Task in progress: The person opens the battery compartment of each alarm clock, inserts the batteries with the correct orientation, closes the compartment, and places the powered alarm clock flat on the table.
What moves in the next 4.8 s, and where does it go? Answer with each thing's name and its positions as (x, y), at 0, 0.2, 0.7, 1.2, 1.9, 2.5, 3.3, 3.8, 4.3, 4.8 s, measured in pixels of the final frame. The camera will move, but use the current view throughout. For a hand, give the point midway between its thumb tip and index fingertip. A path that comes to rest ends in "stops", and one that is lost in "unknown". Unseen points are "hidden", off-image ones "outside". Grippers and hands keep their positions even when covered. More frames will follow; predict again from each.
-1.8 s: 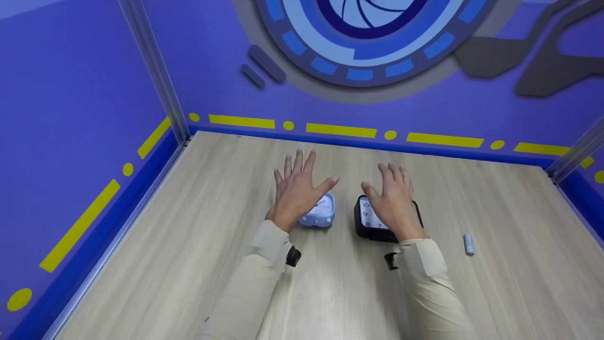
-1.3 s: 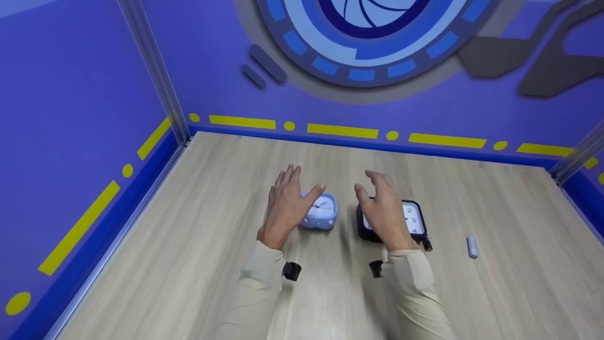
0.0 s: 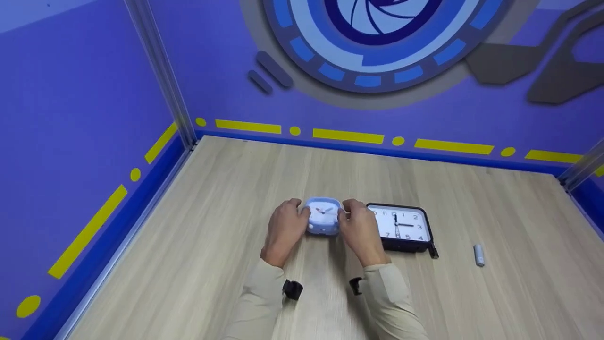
light blue alarm clock: (323, 216) (323, 216) (322, 216) (322, 217) (324, 217) (323, 217) (325, 225) (327, 230) (330, 240) (334, 249)
left hand: (307, 208) (309, 211) (310, 213) (308, 214) (311, 213) (311, 216) (309, 225) (311, 231) (315, 240) (319, 249)
right hand: (344, 210) (345, 214) (345, 217) (344, 217) (346, 218) (346, 222) (348, 231) (349, 236) (354, 246) (359, 254)

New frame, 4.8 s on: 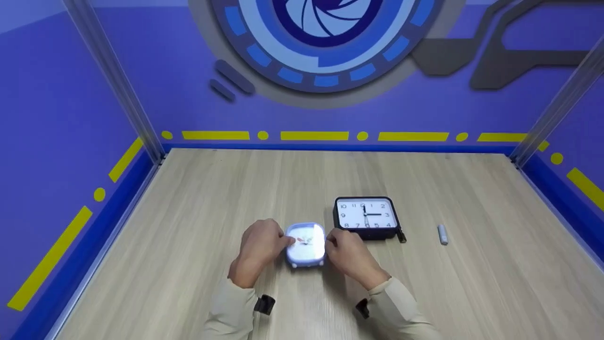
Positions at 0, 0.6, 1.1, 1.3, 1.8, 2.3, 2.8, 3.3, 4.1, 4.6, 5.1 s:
light blue alarm clock: (306, 245) (313, 253) (320, 261) (324, 262) (331, 265) (339, 268) (344, 271) stops
left hand: (291, 247) (297, 254) (304, 262) (308, 265) (311, 266) (318, 269) (324, 273) (325, 274) stops
right hand: (331, 246) (337, 256) (345, 260) (349, 262) (355, 266) (362, 270) (368, 273) (367, 273) (370, 274) stops

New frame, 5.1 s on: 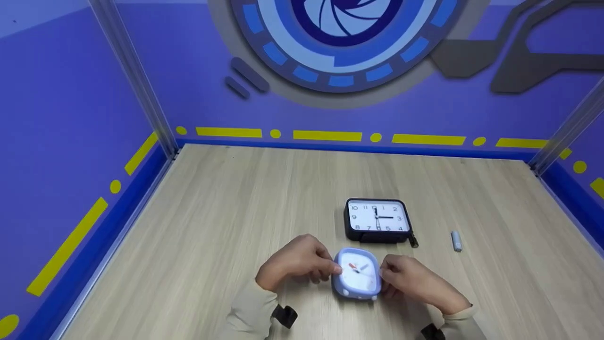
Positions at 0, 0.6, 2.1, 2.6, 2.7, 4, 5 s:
light blue alarm clock: (357, 274) (355, 272) (364, 272) (364, 273) (364, 273) (365, 276) (371, 277)
left hand: (339, 274) (341, 269) (354, 267) (358, 268) (358, 268) (353, 276) (353, 285)
right hand: (383, 280) (381, 278) (373, 275) (372, 276) (372, 276) (377, 274) (391, 266)

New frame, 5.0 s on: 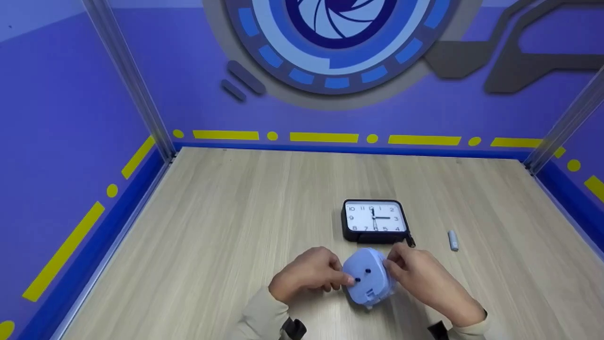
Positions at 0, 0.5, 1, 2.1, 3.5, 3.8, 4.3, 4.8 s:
right hand: (388, 267) (384, 272) (391, 275) (391, 280) (375, 285) (373, 287) stops

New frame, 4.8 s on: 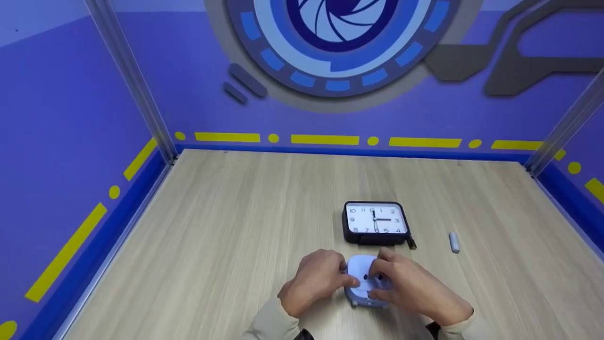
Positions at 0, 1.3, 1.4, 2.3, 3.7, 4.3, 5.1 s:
light blue battery cover: (367, 288) (369, 288) (369, 288) (369, 286) (365, 285) (365, 285) (374, 278)
right hand: (372, 290) (372, 292) (372, 293) (372, 292) (374, 291) (376, 292) (386, 282)

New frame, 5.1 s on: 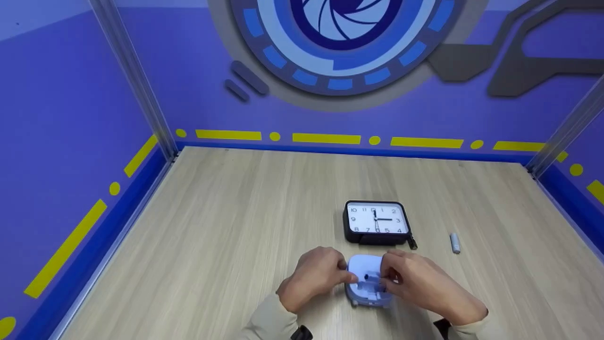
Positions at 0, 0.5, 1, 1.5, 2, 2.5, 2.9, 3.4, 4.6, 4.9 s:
light blue battery cover: (375, 278) (384, 272) (393, 270) (398, 273) (398, 278) (399, 279) (399, 279) (399, 279) (397, 274) (397, 274)
right hand: (387, 282) (396, 277) (406, 278) (410, 279) (411, 282) (412, 283) (411, 283) (410, 284) (405, 279) (405, 277)

